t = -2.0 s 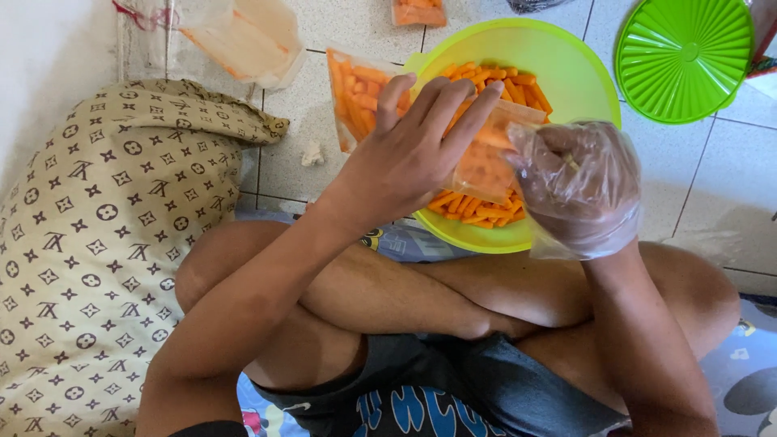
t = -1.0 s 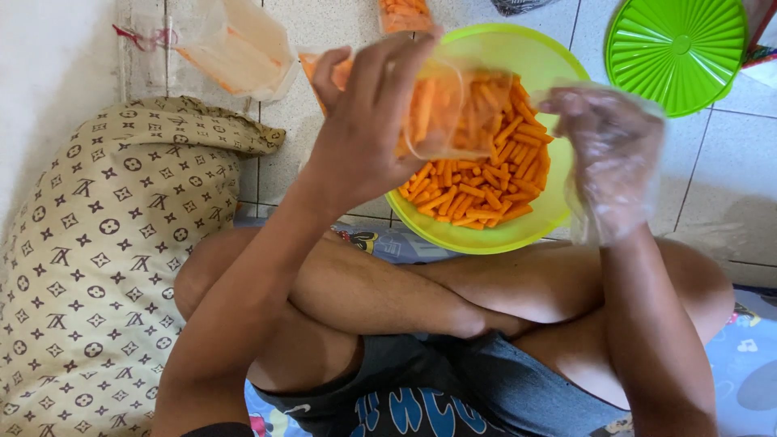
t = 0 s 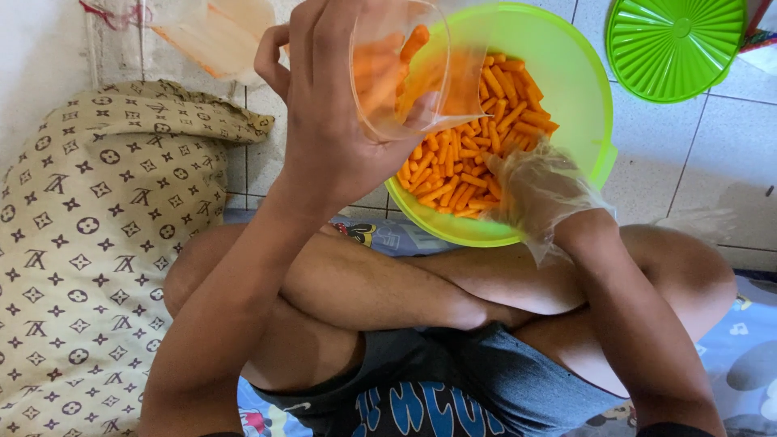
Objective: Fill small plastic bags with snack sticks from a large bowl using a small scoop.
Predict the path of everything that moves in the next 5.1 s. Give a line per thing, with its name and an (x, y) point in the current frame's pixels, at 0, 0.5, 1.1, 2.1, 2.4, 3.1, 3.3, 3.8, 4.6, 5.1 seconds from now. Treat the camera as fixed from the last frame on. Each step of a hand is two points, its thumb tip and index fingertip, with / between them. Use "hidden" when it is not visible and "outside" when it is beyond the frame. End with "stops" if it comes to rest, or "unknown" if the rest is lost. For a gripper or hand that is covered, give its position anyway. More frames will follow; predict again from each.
clear plastic bag of orange snack sticks: (395, 70) (401, 72) (406, 80) (420, 89) (418, 88) (425, 111) (417, 112) (432, 109) (406, 75) (405, 80)
handful of orange snack sticks: hidden hidden hidden hidden hidden (525, 125) (513, 142) hidden hidden hidden
left hand: (428, 89)/(366, 1) (427, 93)/(377, 5) (431, 98)/(384, 7) (432, 104)/(407, 17) (424, 102)/(404, 13) (398, 126)/(455, 57) (404, 117)/(470, 71) (443, 126)/(456, 50) (436, 93)/(394, 1) (433, 98)/(405, 2)
right hand: (480, 215)/(486, 151) (482, 187)/(514, 190) (480, 166)/(484, 145) (457, 160)/(458, 137) (462, 160)/(496, 165) (516, 138)/(544, 122) (500, 157)/(535, 141) (527, 111)/(521, 123) (474, 158)/(488, 153) (465, 141)/(494, 148)

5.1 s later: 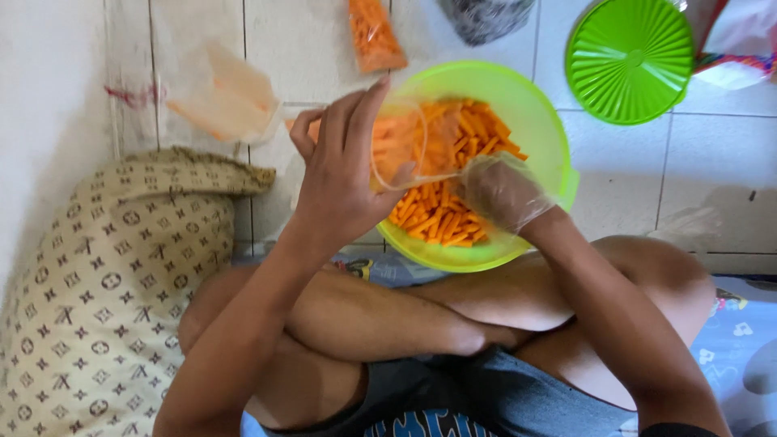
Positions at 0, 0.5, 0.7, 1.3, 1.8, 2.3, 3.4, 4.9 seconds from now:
clear plastic bag of orange snack sticks: (388, 143) (371, 144) (363, 139) (396, 112) (406, 121) (405, 116) (416, 133) (410, 129)
left hand: (413, 156)/(386, 86) (405, 160)/(369, 92) (395, 159)/(358, 88) (431, 138)/(405, 47) (450, 156)/(447, 55) (442, 160)/(450, 57) (432, 151)/(477, 89) (436, 158)/(460, 80)
right hand: (450, 180)/(477, 185) (439, 177)/(458, 179) (442, 171)/(451, 173) (449, 162)/(465, 166) (492, 143)/(512, 167) (546, 107)/(546, 153) (495, 152)/(511, 128) (465, 189)/(479, 172)

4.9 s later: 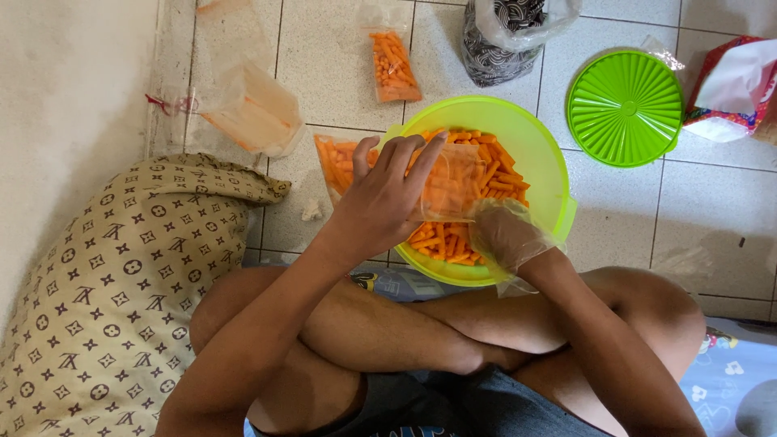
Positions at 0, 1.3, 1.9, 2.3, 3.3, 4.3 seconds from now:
right hand: (457, 229)/(470, 214) (447, 230)/(450, 221) (448, 213)/(449, 198) (456, 231)/(455, 217) (443, 224)/(453, 207) (474, 211)/(480, 206)

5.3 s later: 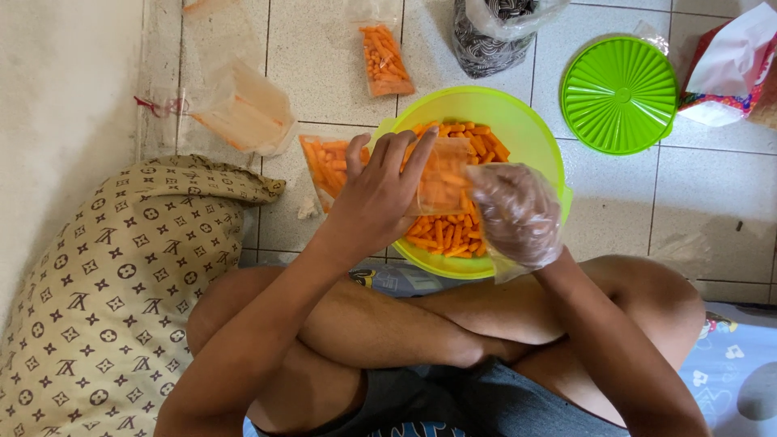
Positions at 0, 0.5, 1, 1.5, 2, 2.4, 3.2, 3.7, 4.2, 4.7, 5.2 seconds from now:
clear plastic bag of orange snack sticks: (388, 174) (384, 172) (390, 172) (391, 170) (394, 173) (395, 173) (402, 176) (400, 174) (397, 175) (398, 179) (324, 123)
left hand: (403, 192)/(430, 135) (403, 190)/(424, 128) (407, 183)/(427, 130) (410, 180)/(427, 128) (412, 191)/(432, 130) (408, 197)/(434, 130) (431, 199)/(438, 133) (426, 197)/(436, 133) (421, 195)/(436, 133) (414, 197)/(439, 138) (362, 138)/(274, 86)
right hand: (469, 180)/(470, 187) (482, 175)/(478, 173) (449, 216)/(459, 205) (456, 206)/(478, 196) (463, 204)/(474, 194) (470, 183)/(488, 185) (474, 183)/(504, 193) (478, 178)/(515, 209) (509, 157)/(521, 190) (458, 198)/(486, 192) (457, 201)/(480, 187)

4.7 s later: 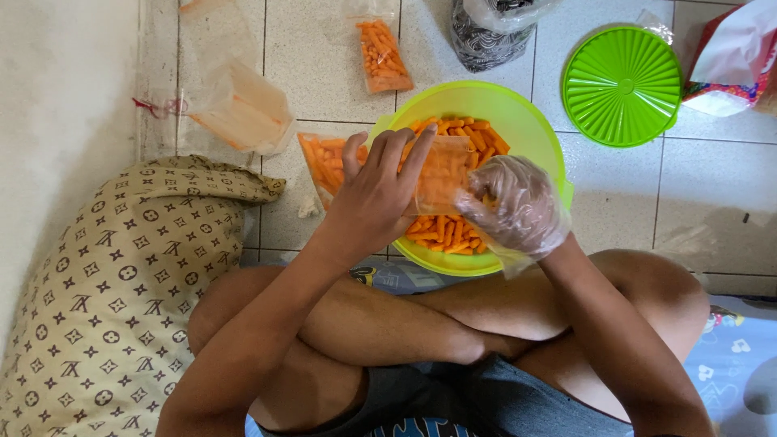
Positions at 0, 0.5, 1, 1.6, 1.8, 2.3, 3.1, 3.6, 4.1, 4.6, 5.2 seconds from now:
clear plastic bag of orange snack sticks: (388, 174) (304, 117) (344, 136) (293, 111) (291, 122) (311, 124) (373, 135) (383, 139) (396, 155) (401, 169) (384, 176)
handful of orange snack sticks: hidden hidden hidden hidden hidden hidden hidden hidden (474, 198) (512, 163) hidden
left hand: (406, 192)/(428, 131) (344, 132)/(250, 80) (377, 137)/(291, 81) (359, 130)/(228, 66) (340, 122)/(247, 69) (358, 133)/(267, 76) (399, 136)/(352, 87) (402, 143)/(364, 93) (416, 163)/(399, 104) (415, 208)/(417, 123) (426, 223)/(432, 140)
right hand: (450, 192)/(479, 186) (450, 195)/(473, 180) (449, 198)/(465, 175) (448, 195)/(456, 168) (450, 195)/(456, 168) (452, 192)/(454, 164) (450, 224)/(466, 217) (450, 205)/(470, 214) (456, 194)/(458, 187) (510, 150)/(518, 150) (438, 184)/(470, 174)

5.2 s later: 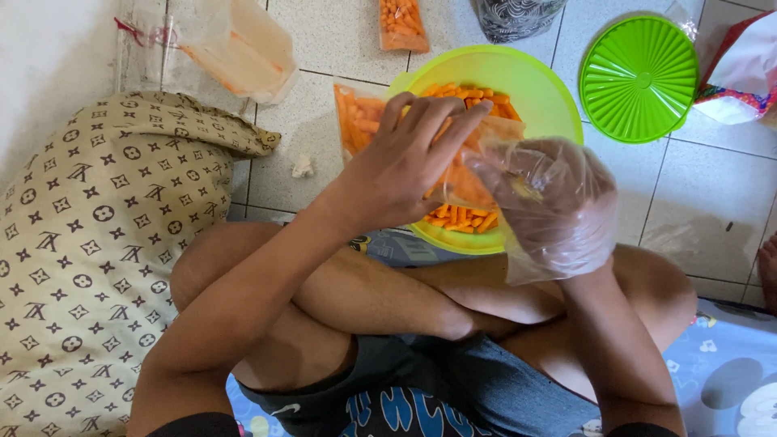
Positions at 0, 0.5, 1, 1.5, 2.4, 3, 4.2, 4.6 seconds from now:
clear plastic bag of orange snack sticks: (425, 143) (424, 143) (420, 144) (400, 87) (393, 90) (420, 98) (435, 110) (435, 111)
left hand: (467, 200)/(481, 110) (440, 161)/(490, 122) (459, 164)/(492, 117) (433, 104)/(392, 32) (443, 108)/(377, 30) (444, 109)/(410, 36) (449, 121)/(438, 48) (443, 119)/(438, 51)
right hand: (474, 160)/(511, 153) (477, 152)/(477, 136) (462, 148)/(475, 110) (539, 114)/(530, 117) (477, 172)/(488, 129) (501, 167)/(507, 144) (506, 134)/(498, 155) (506, 129)/(500, 146)

